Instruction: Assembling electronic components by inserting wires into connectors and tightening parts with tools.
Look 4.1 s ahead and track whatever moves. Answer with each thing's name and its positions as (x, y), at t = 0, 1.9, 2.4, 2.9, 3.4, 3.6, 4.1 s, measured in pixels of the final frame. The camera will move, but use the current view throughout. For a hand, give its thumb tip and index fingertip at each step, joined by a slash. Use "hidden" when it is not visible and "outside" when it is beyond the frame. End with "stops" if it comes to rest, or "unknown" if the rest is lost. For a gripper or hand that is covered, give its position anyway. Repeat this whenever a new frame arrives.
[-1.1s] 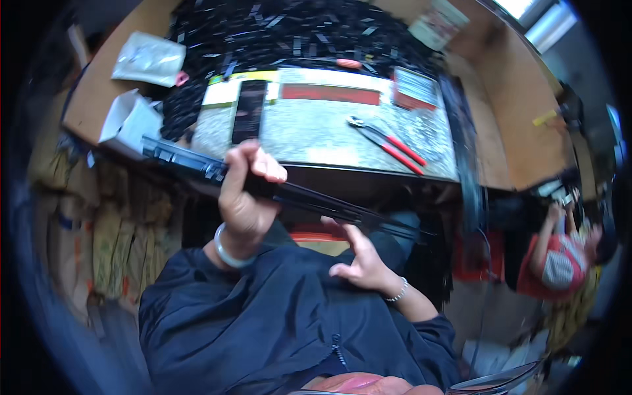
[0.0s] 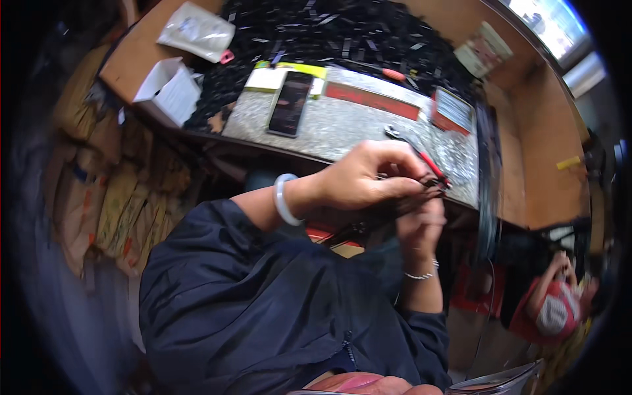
black folded umbrella frame with round hub: (387, 209) (417, 196) (407, 204) (412, 203) (421, 206) (429, 188) (422, 184)
left hand: (415, 191)/(421, 180) (444, 148)/(462, 142) (432, 193)/(453, 167) (429, 191)/(444, 174) (438, 193)/(458, 130) (431, 189)/(451, 147) (425, 194)/(443, 169)
right hand: (420, 207)/(408, 176) (411, 203)/(408, 198) (408, 198)/(405, 191) (426, 202)/(416, 189) (424, 209)/(414, 201) (419, 196)/(422, 194) (417, 200)/(423, 188)

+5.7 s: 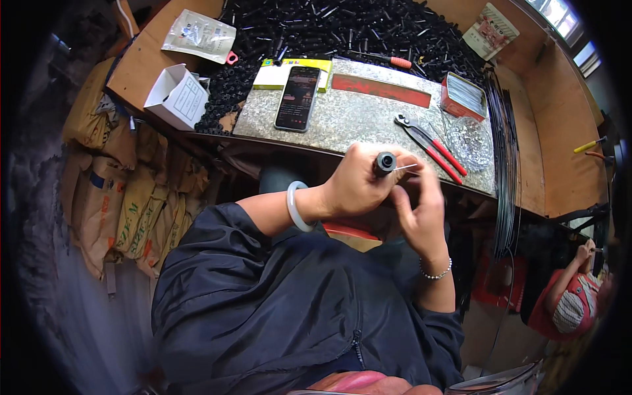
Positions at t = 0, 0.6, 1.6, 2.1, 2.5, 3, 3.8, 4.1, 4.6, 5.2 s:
black folded umbrella frame with round hub: (383, 167) (345, 146) (352, 143) (353, 164) (357, 165) (362, 169) (350, 169) (358, 166) (378, 169) (382, 176)
red-handled pincers: (430, 146) (417, 135) (402, 189) (390, 222) (390, 215) (398, 205) (461, 133) (486, 129) (452, 215) (397, 260)
left hand: (410, 165)/(417, 164) (375, 135)/(389, 133) (379, 131)/(390, 129) (384, 154)/(400, 149) (387, 157)/(400, 151) (383, 164)/(398, 157) (381, 161)/(394, 157) (390, 160)/(402, 157) (414, 177)/(408, 181) (403, 172)/(420, 154)
right hand: (382, 196)/(401, 162) (429, 156)/(440, 154) (420, 238)/(426, 231) (400, 287)/(384, 261) (395, 272)/(386, 236) (407, 233)/(401, 232) (479, 151)/(476, 147) (475, 141)/(478, 143) (406, 185)/(415, 180) (382, 187)/(396, 180)

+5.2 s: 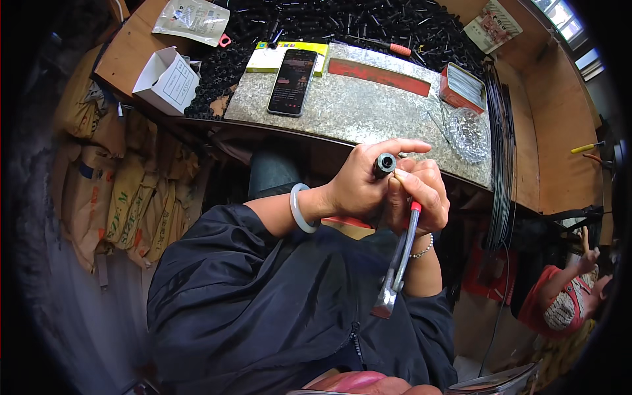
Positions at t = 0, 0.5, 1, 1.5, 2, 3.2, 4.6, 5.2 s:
black folded umbrella frame with round hub: (383, 167) (378, 163) (363, 134) (367, 135) (369, 125) (231, 135) hidden hidden
red-handled pincers: (400, 257) (428, 203) (414, 186) (420, 181) (425, 172) (427, 142) stops
bunch of long black umbrella ribs: hidden hidden hidden hidden hidden hidden (516, 170) (517, 148)
left hand: (406, 163)/(424, 145) (413, 172)/(424, 142) (395, 124)/(412, 120) (393, 125)/(405, 129) (398, 119)/(410, 128) (246, 131)/(232, 106) (272, 188)/(274, 190) (290, 186)/(289, 189)
right hand: (384, 178)/(400, 172) (384, 174)/(397, 159) (417, 217)/(410, 195) (426, 217)/(421, 211) (430, 209)/(441, 208) (381, 356)/(377, 313) (522, 179)/(527, 187) (518, 166)/(519, 173)

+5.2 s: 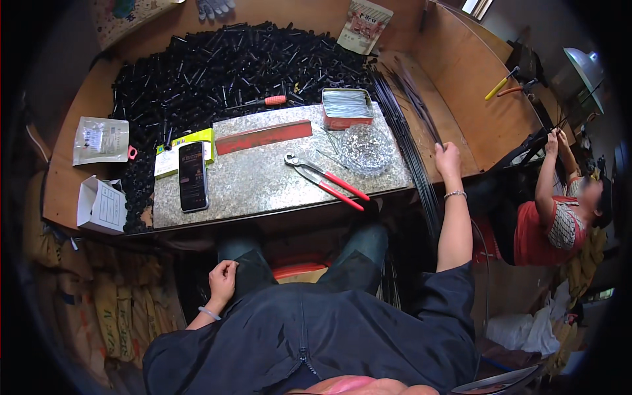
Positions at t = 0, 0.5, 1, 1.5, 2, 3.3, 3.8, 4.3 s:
bunch of long black umbrella ribs: (430, 128) (457, 97) (274, 118) (244, 137) (250, 149) (392, 79) (351, 112) (257, 154)
left hand: (233, 263)/(235, 266) (267, 260)/(267, 252) (289, 112)/(193, 53) (236, 123)/(236, 101) (250, 152)/(259, 144) (242, 174)/(237, 186) (250, 148)/(257, 164) (251, 175)/(176, 121)
right hand: (437, 144)/(442, 149) (453, 116)/(452, 119) (333, 218)/(321, 177) (310, 228)/(295, 200) (297, 222)/(287, 197) (413, 138)/(393, 124) (361, 177)/(355, 170) (306, 229)/(293, 213)

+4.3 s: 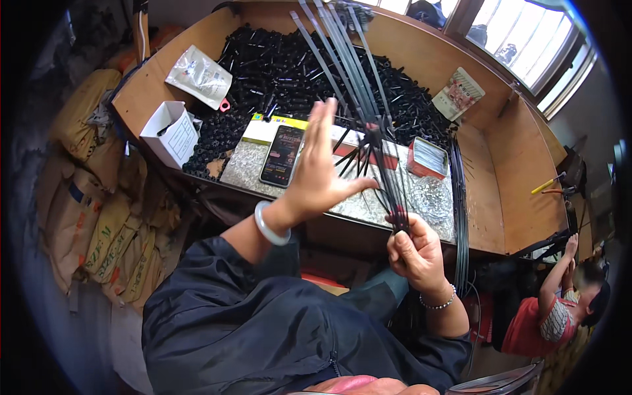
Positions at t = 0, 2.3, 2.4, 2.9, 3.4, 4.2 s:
bunch of long black umbrella ribs: (383, 163) (348, 205) (346, 205) (347, 206) (346, 209) hidden
left hand: (375, 176)/(340, 105) (339, 226)/(372, 227) stops
right hand: (398, 233)/(389, 218) (428, 161)/(431, 159) (426, 160)/(428, 158) (406, 142)/(405, 138) (369, 146)/(369, 146) (366, 147)/(367, 146)

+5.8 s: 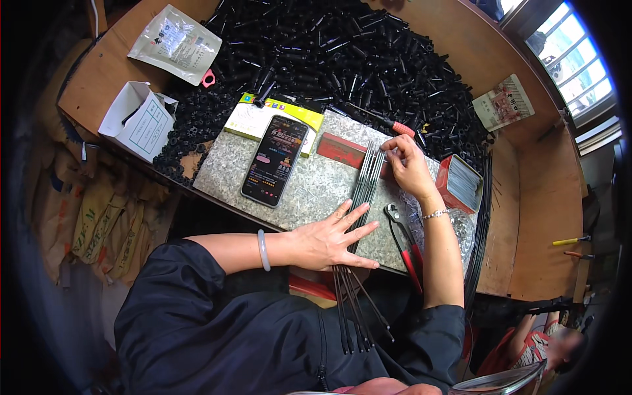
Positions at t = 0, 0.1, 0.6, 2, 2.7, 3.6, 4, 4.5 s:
left hand: (338, 261)/(382, 265) (337, 260)/(381, 265) (336, 260)/(381, 262) (338, 255)/(383, 259) (341, 259)/(386, 257) stops
right hand: (389, 154)/(385, 149) (389, 154)/(385, 148) (388, 154)/(384, 149) (389, 153)/(384, 147) (388, 152)/(383, 145) (472, 170)/(476, 170) (397, 150)/(400, 152) (396, 149)/(399, 152)

